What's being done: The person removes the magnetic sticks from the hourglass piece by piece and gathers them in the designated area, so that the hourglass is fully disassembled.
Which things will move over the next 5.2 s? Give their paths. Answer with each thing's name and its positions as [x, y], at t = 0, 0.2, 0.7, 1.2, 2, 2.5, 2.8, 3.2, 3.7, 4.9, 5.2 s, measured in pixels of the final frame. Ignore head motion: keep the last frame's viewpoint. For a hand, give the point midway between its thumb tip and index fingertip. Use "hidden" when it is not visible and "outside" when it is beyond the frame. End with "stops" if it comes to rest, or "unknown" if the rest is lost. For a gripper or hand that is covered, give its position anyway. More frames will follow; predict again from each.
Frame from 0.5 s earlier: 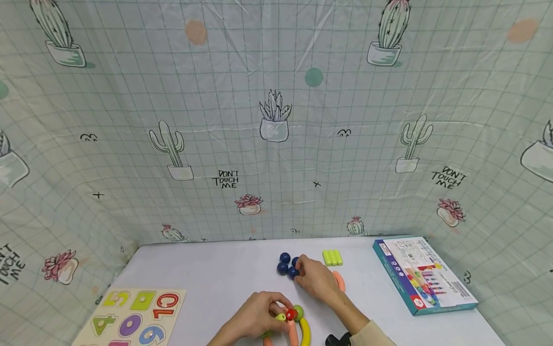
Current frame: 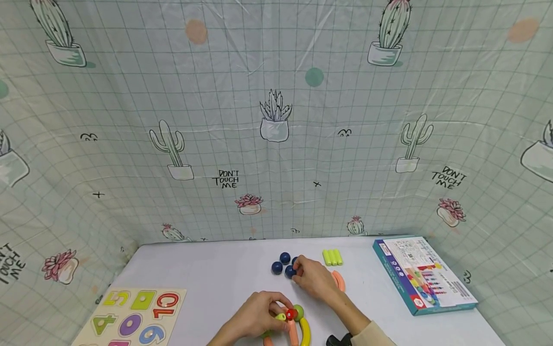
short red stick: [291, 314] [291, 314] [289, 311] [291, 305] [293, 302] [293, 298] [295, 297] [300, 280] [335, 247] [341, 254] [341, 254]
right hand: [296, 272] [294, 275] [292, 309] [292, 306] [293, 304] [293, 301] [295, 301] [301, 283] [335, 247] [344, 253] [345, 254]

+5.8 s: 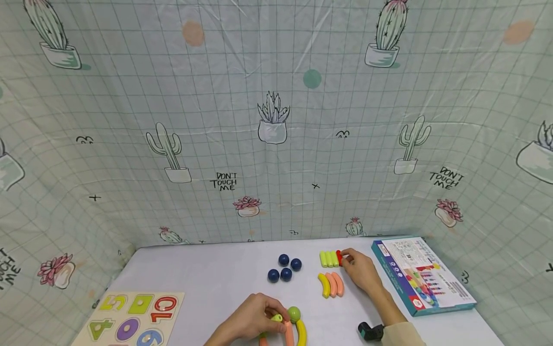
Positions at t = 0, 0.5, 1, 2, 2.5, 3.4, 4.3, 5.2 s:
short peach stick: [289, 334] [289, 333] [288, 329] [287, 326] [287, 319] [342, 254] stops
green ball: [294, 313] [294, 313] [288, 309] [284, 306] stops
left hand: [290, 321] [290, 321] [287, 319] [280, 322] [276, 323] stops
right hand: [343, 256] [341, 251] [301, 316] [290, 331] [289, 321] [343, 255] stops

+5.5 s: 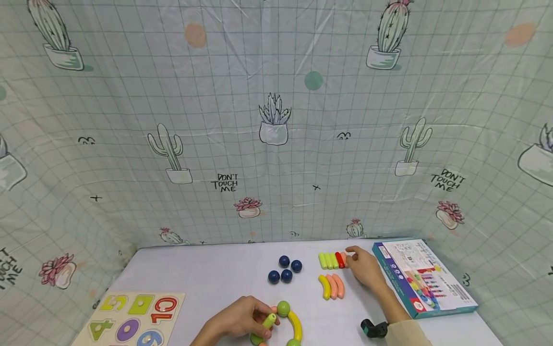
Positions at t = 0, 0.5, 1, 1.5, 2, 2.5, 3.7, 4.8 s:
short lime stick: [269, 322] [268, 322] [266, 324] [264, 325] [265, 324] [286, 295] [355, 254] [350, 259]
left hand: [277, 328] [273, 326] [270, 328] [267, 333] stops
right hand: [347, 253] [302, 280] [272, 319] [265, 325] [265, 320] [286, 294] [353, 253] [354, 253]

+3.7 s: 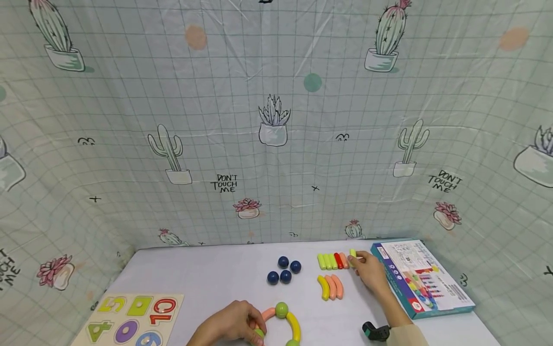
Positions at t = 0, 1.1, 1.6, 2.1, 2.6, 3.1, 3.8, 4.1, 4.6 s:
green ball: [282, 309] [282, 309] [282, 309] [282, 309] [281, 309] [277, 313] [270, 320] stops
curved peach stick: [268, 313] [268, 313] [268, 313] [268, 313] [268, 313] [257, 327] [256, 339] stops
left hand: [267, 335] [267, 335] [267, 335] [267, 336] [268, 331] [277, 311] [279, 320] stops
right hand: [352, 254] [353, 253] [352, 255] [338, 255] [299, 312] [291, 323] [287, 326] [282, 322] [281, 322]

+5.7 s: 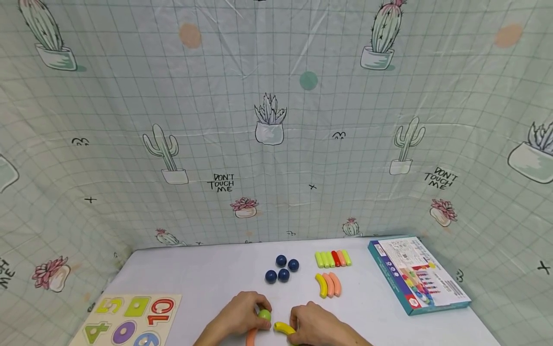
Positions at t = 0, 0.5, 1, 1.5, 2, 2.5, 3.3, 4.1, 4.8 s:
curved yellow stick: [286, 329] [295, 309] [344, 272] [344, 284] stops
green ball: [264, 316] [265, 316] [265, 316] [265, 316] [265, 316] [267, 316] [276, 315] [282, 293] [276, 286]
curved peach stick: [251, 336] [251, 336] [251, 336] [252, 335] [251, 336] [252, 337] [258, 336] [258, 335] [264, 323]
right hand: [294, 333] [300, 311] [344, 276] [347, 282] [345, 282] [340, 275] [280, 315] [283, 291] [283, 285]

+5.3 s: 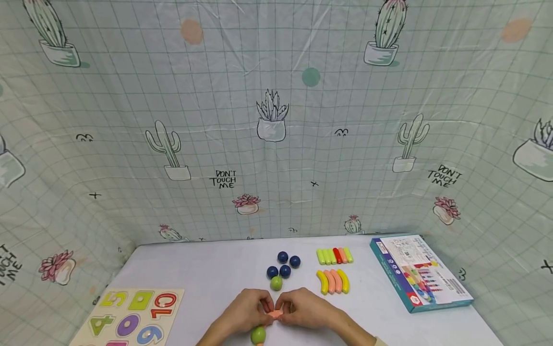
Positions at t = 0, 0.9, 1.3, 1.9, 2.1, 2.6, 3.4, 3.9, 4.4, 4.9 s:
curved peach stick: [274, 314] [284, 321] [290, 312] [342, 274] [355, 278] [352, 283] [352, 283] [352, 283] [352, 280] [352, 277]
green ball: [258, 335] [271, 325] [271, 327] [271, 325] [272, 324] [272, 323] [274, 321] [272, 320] [274, 318] [285, 314]
curved peach stick: [260, 344] [262, 340] [263, 341] [263, 340] [263, 341] [263, 342] [263, 343] [263, 345] [264, 343] [267, 335]
right hand: [280, 312] [282, 320] [289, 313] [340, 269] [352, 271] [351, 274] [351, 273] [351, 272] [335, 271] [287, 312]

